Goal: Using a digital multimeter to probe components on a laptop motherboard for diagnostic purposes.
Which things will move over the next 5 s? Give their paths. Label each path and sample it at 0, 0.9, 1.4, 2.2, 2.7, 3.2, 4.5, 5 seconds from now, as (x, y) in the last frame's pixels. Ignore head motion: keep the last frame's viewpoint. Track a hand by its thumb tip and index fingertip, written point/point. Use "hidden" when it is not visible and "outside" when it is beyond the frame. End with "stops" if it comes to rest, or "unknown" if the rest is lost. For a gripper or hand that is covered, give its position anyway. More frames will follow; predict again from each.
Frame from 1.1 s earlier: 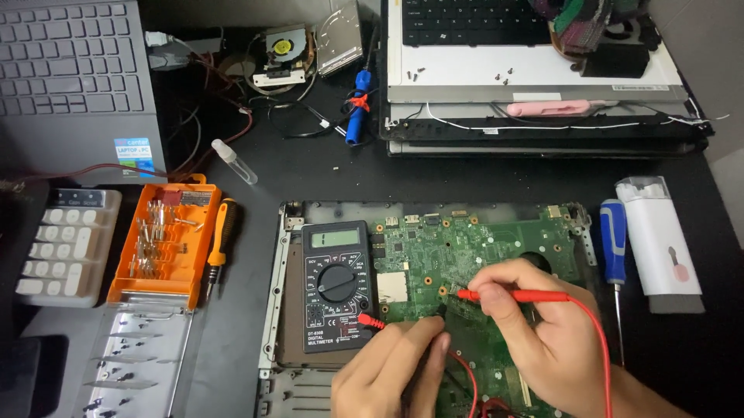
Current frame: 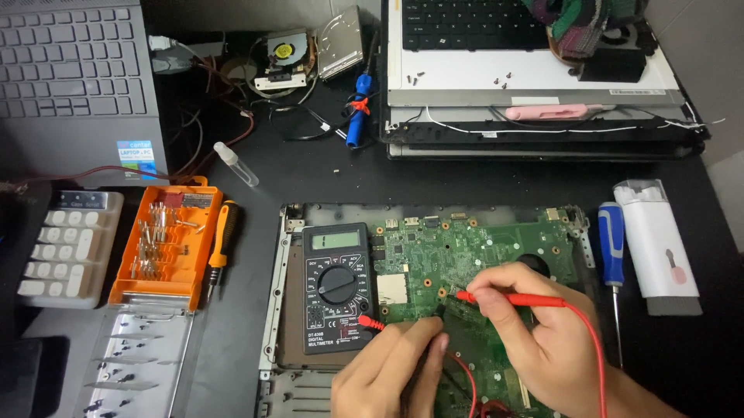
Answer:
red multimeter probe: (518, 300) (515, 302) (516, 301) (527, 305) (531, 302) (537, 300) stops
black multimeter probe: (441, 311) (439, 312) (441, 313) (445, 316) (452, 328) (454, 329) (456, 323) (458, 323)
left hand: (441, 332)/(444, 330) (439, 332)/(442, 328) (440, 333)/(444, 331) (445, 338)/(450, 334) (450, 344)/(455, 344) (453, 346)/(456, 345) stops
right hand: (484, 291)/(473, 294) (482, 295)/(471, 296) (485, 296)/(473, 294) (497, 291)/(480, 300) (503, 290)/(483, 304) (512, 287)/(490, 304) stops

